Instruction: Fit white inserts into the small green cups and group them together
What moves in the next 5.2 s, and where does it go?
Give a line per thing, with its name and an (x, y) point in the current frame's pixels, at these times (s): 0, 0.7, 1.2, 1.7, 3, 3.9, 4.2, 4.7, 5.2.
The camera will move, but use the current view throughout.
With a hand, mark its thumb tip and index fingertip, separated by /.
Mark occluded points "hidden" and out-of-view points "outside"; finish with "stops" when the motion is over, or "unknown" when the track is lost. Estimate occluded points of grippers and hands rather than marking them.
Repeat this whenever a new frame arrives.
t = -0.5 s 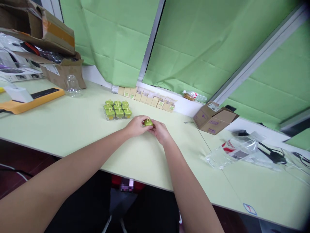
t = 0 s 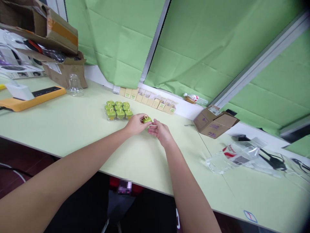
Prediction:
small green cup: (147, 120) (147, 120) (148, 122) (150, 120) (150, 124) (148, 128) (149, 128) (179, 131) (182, 133)
left hand: (151, 123)/(150, 120) (149, 124)/(151, 118) (154, 128)/(152, 116) (155, 127)/(151, 118) (149, 133)/(150, 125) (150, 131)/(150, 128) (151, 130)/(151, 127) (138, 115)/(142, 114) (133, 115)/(138, 115)
right hand: (153, 120)/(152, 123) (151, 121)/(151, 122) (151, 121)/(150, 121) (155, 118)/(154, 118) (153, 120)/(152, 121) (149, 125)/(148, 126) (149, 126)/(148, 126) (183, 128)/(182, 126) (152, 122)/(150, 120)

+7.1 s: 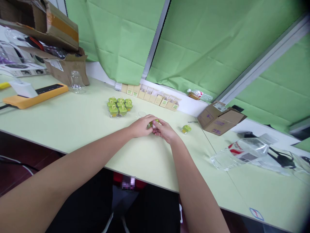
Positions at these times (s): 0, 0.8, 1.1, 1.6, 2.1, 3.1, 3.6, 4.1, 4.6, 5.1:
small green cup: (154, 123) (152, 123) (151, 123) (151, 120) (151, 120) (152, 120) (153, 119) (154, 118) (150, 115) (151, 120)
white insert: (155, 127) (156, 127) (156, 128) (160, 123) (161, 120) hidden hidden hidden (156, 126) (156, 126)
left hand: (151, 127)/(160, 120) (154, 130)/(159, 122) (154, 130)/(156, 122) (154, 126)/(152, 119) (155, 125)/(152, 119) (153, 125)/(156, 117) (154, 125)/(157, 117) (155, 123)/(157, 115) (153, 120)/(152, 113) (154, 125)/(152, 118)
right hand: (152, 121)/(152, 122) (152, 125)/(151, 125) (154, 125)/(153, 126) (159, 124)/(158, 119) (157, 121)/(159, 116) (154, 120)/(153, 120) unknown

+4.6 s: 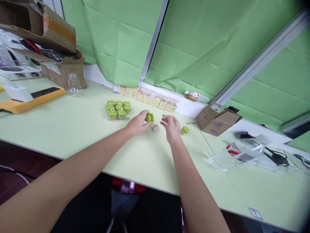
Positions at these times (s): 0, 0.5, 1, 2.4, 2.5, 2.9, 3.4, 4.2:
small green cup: (150, 118) (151, 122) (150, 123) (151, 122) (150, 124) (152, 127) stops
left hand: (153, 123)/(151, 115) (154, 127)/(152, 120) (152, 127)/(154, 118) (151, 127)/(155, 119) (152, 128)/(155, 121) (152, 132)/(156, 126) stops
right hand: (166, 116)/(165, 118) (162, 121)/(163, 120) (160, 118)/(160, 119) (136, 168)/(128, 166) unknown

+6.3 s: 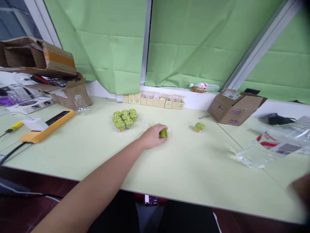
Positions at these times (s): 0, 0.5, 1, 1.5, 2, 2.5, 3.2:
small green cup: (164, 133) (162, 132) (162, 132) (157, 127) (157, 129) (160, 130) (161, 130)
left hand: (166, 139)/(169, 130) (164, 139)/(166, 130) (164, 138)/(166, 130) (161, 132)/(161, 124) (159, 133)/(163, 126) (160, 134)/(168, 125) (159, 133)/(168, 125)

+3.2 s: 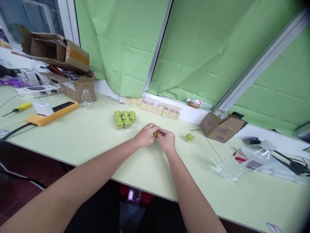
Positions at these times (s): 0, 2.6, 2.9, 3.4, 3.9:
small green cup: (155, 133) (155, 132) (156, 133) (155, 126) (163, 125)
left hand: (153, 136)/(162, 130) (157, 137)/(160, 130) (158, 137)/(160, 130) (158, 131)/(159, 123) (161, 127)/(161, 124)
right hand: (158, 133)/(155, 134) (135, 194)/(133, 190) (122, 197)/(121, 201) (159, 120)/(160, 120) (161, 125)/(160, 124)

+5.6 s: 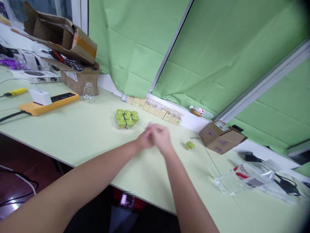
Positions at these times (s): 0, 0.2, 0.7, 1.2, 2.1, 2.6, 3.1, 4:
small green cup: hidden (161, 138) (161, 140) (167, 153) (156, 128) stops
left hand: (162, 135)/(160, 137) (160, 133)/(158, 137) (160, 135)/(158, 138) (168, 148)/(165, 151) (155, 124)/(154, 127) stops
right hand: (151, 123)/(148, 128) (210, 141)/(211, 138) (212, 151)/(211, 154) (158, 142)/(157, 138) (161, 135)/(164, 128) (162, 132)/(165, 129) (161, 133)/(164, 130) (159, 132)/(161, 128)

